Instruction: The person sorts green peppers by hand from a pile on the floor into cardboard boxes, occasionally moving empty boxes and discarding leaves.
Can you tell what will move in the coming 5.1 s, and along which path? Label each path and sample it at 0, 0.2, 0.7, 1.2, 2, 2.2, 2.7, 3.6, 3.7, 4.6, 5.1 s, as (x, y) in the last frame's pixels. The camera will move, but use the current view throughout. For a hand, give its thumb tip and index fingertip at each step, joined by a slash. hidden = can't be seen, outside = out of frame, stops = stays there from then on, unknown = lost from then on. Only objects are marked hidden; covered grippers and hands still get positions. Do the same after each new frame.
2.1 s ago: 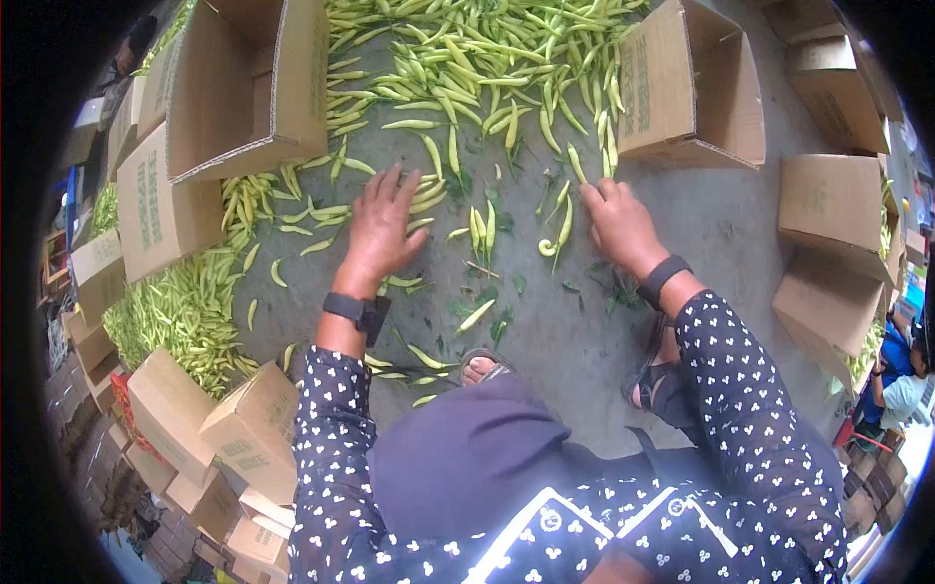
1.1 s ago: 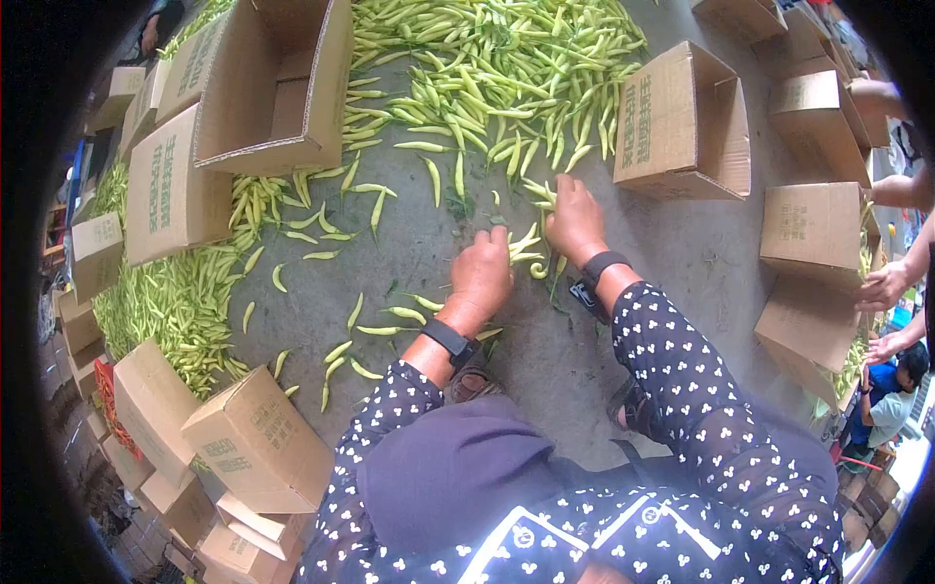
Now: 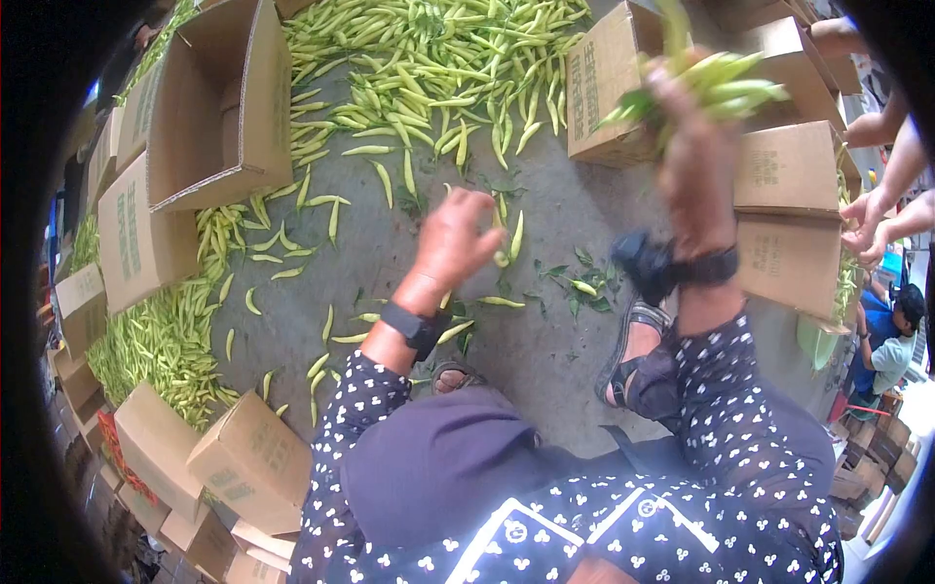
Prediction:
handful of green peppers: (709, 85) (672, 32) hidden hidden hidden hidden hidden hidden hidden hidden hidden
handful of green peppers: hidden hidden (496, 294) (496, 294) (486, 303) (501, 273) (465, 295) (571, 150) (683, 70) hidden hidden
handful of green peppers: hidden hidden hidden hidden hidden hidden hidden hidden (314, 386) (303, 375) (304, 407)
left hand: (499, 231)/(488, 206) (526, 277)/(516, 247) (450, 260)/(451, 258) (455, 272)/(453, 253) (435, 324)/(430, 312) (445, 302)/(438, 289) (461, 298)/(441, 278) (401, 314)/(398, 282) (391, 327)/(395, 305) (316, 366)/(302, 367) (321, 390)/(309, 385)
right hand: (654, 74)/(665, 53) (650, 48)/(693, 8) (575, 294)/(584, 283) (523, 238)/(530, 223) (504, 313)/(500, 297) (497, 286)/(502, 274) (467, 282)/(461, 282) (551, 144)/(551, 137) (667, 48)/(665, 44) (401, 378)/(394, 366) (378, 357)/(365, 355)

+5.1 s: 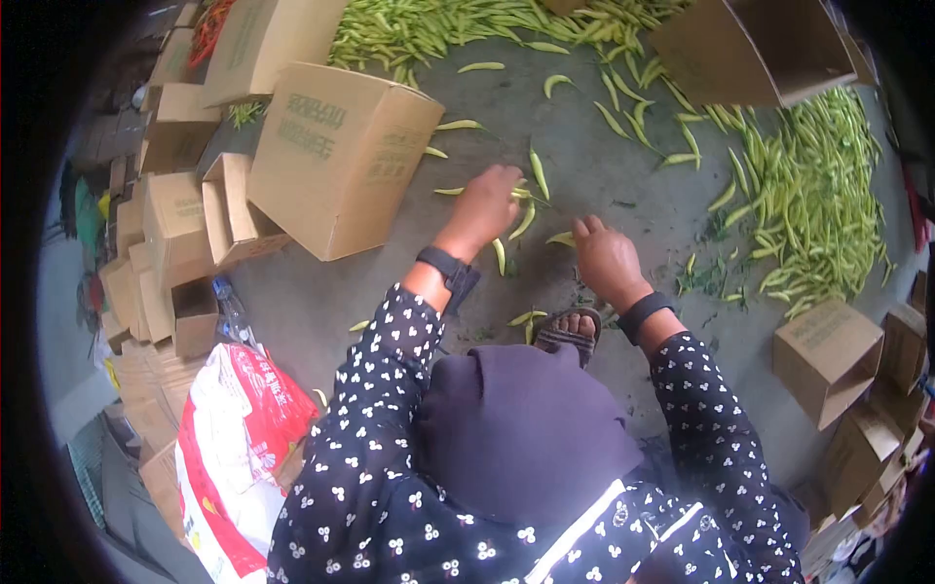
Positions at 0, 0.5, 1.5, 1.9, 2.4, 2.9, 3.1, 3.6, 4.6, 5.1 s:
small cardboard box with green print: (828, 362) (828, 362) (828, 362) (828, 362) (828, 362) (828, 362) (828, 362) (828, 362) (828, 362) (846, 354)
handful of green peppers: (511, 191) (465, 198) (477, 127) (596, 185) (726, 249) (894, 368) hidden hidden hidden hidden
small bunch of green peppers: hidden hidden hidden hidden hidden (479, 249) (431, 291) (356, 362) (534, 319) (514, 274)
left hand: (515, 197)/(515, 182) (464, 206)/(463, 190) (473, 137)/(469, 123) (583, 202)/(577, 185) (667, 261)/(673, 192) (480, 243)/(472, 235) (383, 294)/(380, 279) (338, 354)/(332, 357) (537, 323)/(534, 297) (522, 283)/(519, 268)
right hand: (587, 249)/(580, 235) (615, 240)/(617, 238) (532, 183)/(547, 173) (590, 190)/(580, 186) (727, 230)/(720, 216) (883, 361)/(900, 340) (847, 382)/(855, 353) (881, 350)/(878, 343) (869, 432)/(872, 434) (849, 397)/(832, 381)

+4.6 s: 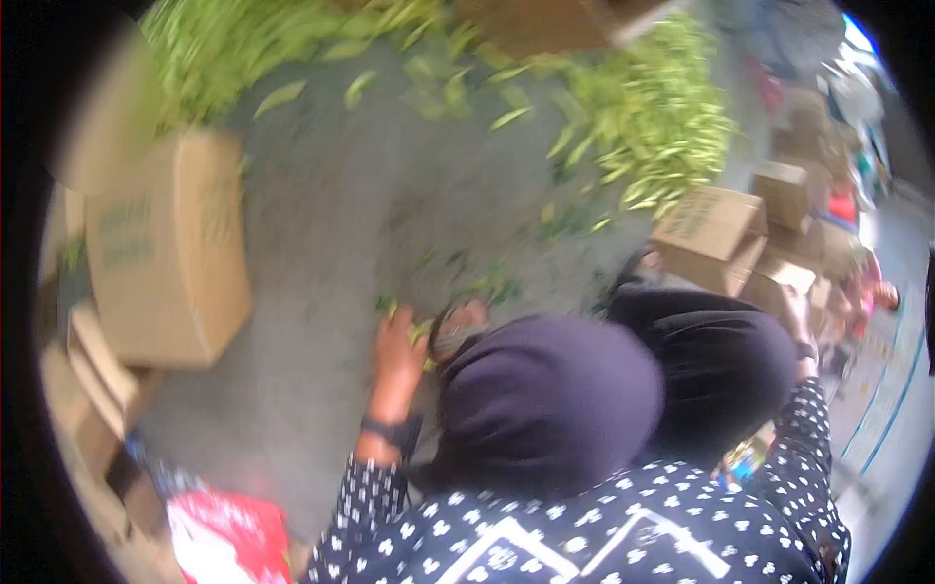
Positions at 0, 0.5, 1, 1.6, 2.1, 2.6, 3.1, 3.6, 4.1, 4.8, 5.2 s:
small cardboard box with green print: (710, 241) (741, 234) (766, 233) (774, 211) (767, 200) stops
small bunch of green peppers: (418, 333) (381, 303) (812, 219) hidden hidden hidden hidden hidden hidden hidden hidden
large bunch of green peppers: hidden hidden hidden (650, 134) (650, 134) (663, 139) (739, 163) (791, 233) (766, 196) (772, 204) (772, 204)
left hand: (422, 335)/(409, 313) (393, 308)/(383, 294) (813, 214)/(819, 207) (733, 136)/(733, 109) (693, 133)/(689, 90) (705, 167)/(702, 119) (773, 196)/(784, 164) (813, 250)/(821, 227) (793, 200)/(797, 181) (718, 203)/(727, 201) (677, 204)/(684, 180)
right hand: (779, 285)/(782, 284) (744, 266)/(721, 259) (753, 272)/(747, 254) (780, 238)/(771, 229) (716, 148)/(715, 156) (708, 142)/(705, 142) (782, 182)/(779, 173) (819, 238)/(820, 238) (790, 185)/(780, 180) (707, 241)/(712, 233) (759, 218)/(763, 209)

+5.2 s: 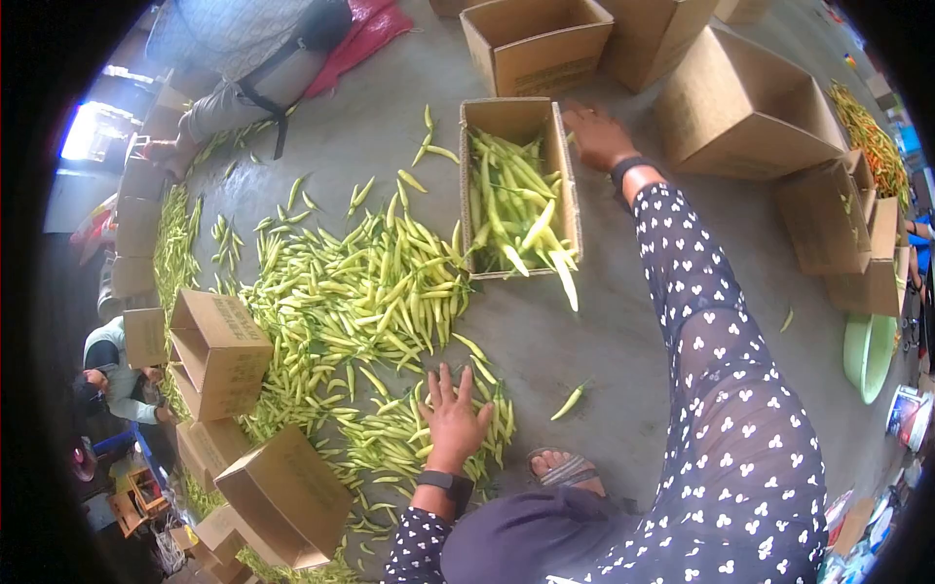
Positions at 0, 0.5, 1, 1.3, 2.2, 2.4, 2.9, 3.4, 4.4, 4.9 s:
small cardboard box with green print: (519, 187) (519, 187) (519, 187) (519, 187) (519, 187) (519, 187) (503, 185) (508, 209) (660, 183) (660, 183)
small bunch of green peppers: (585, 245) (601, 180) (640, 315) (605, 259) hidden hidden hidden hidden hidden hidden
single green pepper: (568, 401) (568, 401) (568, 401) (568, 401) (503, 207) (522, 163) (514, 203) hidden hidden hidden
large bunch of green peppers: hidden hidden hidden hidden hidden hidden hidden hidden (410, 295) (383, 296)
left hand: (489, 408)/(466, 371) (491, 408)/(466, 371) (490, 406)/(466, 369) (548, 411)/(540, 383) (567, 263)/(558, 246) (565, 216)/(555, 198) (476, 226)/(443, 201) (488, 271)/(496, 264) (416, 335)/(348, 312) (424, 348)/(361, 316)
right hand: (577, 137)/(562, 117) (601, 192)/(610, 175) (626, 326)/(624, 312) (590, 213)/(588, 206) (765, 288)/(766, 279) (722, 254)/(718, 242) (545, 179)/(548, 172) (577, 212)/(576, 211) (650, 296)/(641, 283) (379, 327)/(390, 288)

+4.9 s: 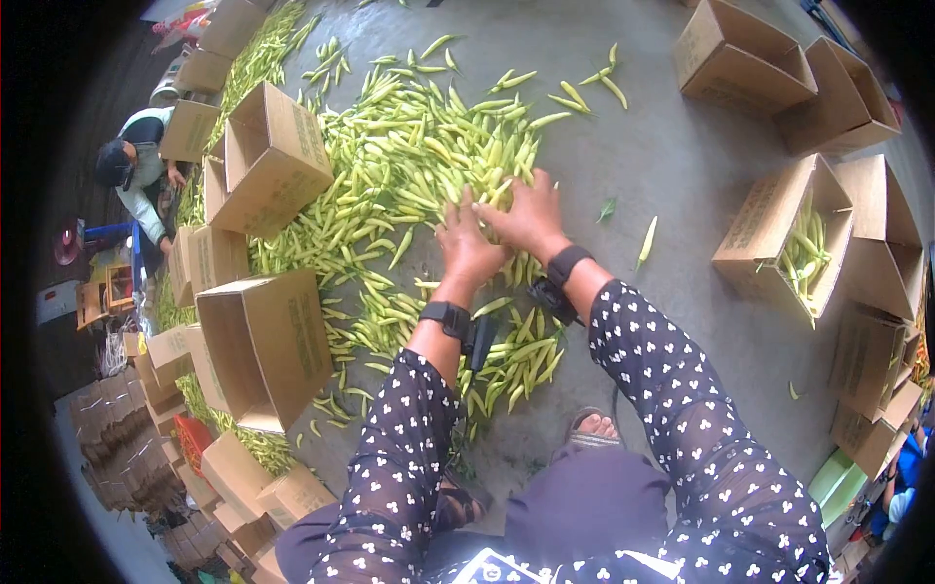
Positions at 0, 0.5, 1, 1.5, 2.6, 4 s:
large bunch of green peppers: (497, 182) (597, 202) (841, 222) (803, 211) (794, 226) (794, 226)
left hand: (506, 255)/(459, 190) (589, 280)/(588, 214) (829, 278)/(844, 207) (799, 280)/(811, 228) (560, 343)/(571, 315) (637, 349)/(662, 340)
right hand: (479, 209)/(506, 178) (594, 234)/(601, 213) (847, 240)/(846, 232) (802, 194)/(810, 197) (647, 349)/(660, 319) (652, 336)/(670, 298)

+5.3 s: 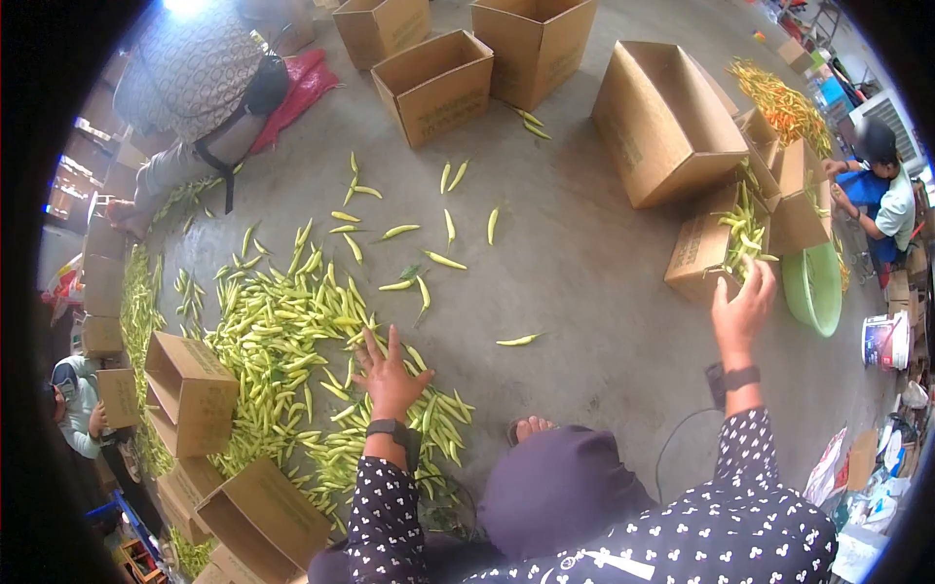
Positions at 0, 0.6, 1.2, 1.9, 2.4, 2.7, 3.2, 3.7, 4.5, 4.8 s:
small empty cardboard box: (434, 85) (434, 85) (434, 85) (518, 159) (549, 163) (324, 297) (374, 124) (261, 329) (312, 386) (304, 340)
large empty cardboard box: (264, 521) (264, 521) (264, 521) (264, 521) (264, 521) (264, 521) (264, 521) (264, 521) (244, 538) (203, 518)
right hand: (726, 280)/(747, 258) (515, 136)/(514, 121) (403, 130)/(405, 98) (575, 196)/(564, 180) (567, 215)/(557, 212) (376, 353)/(367, 357) (390, 160)/(386, 160) (326, 364)/(314, 369) (376, 414)/(364, 415) (358, 369)/(345, 337)

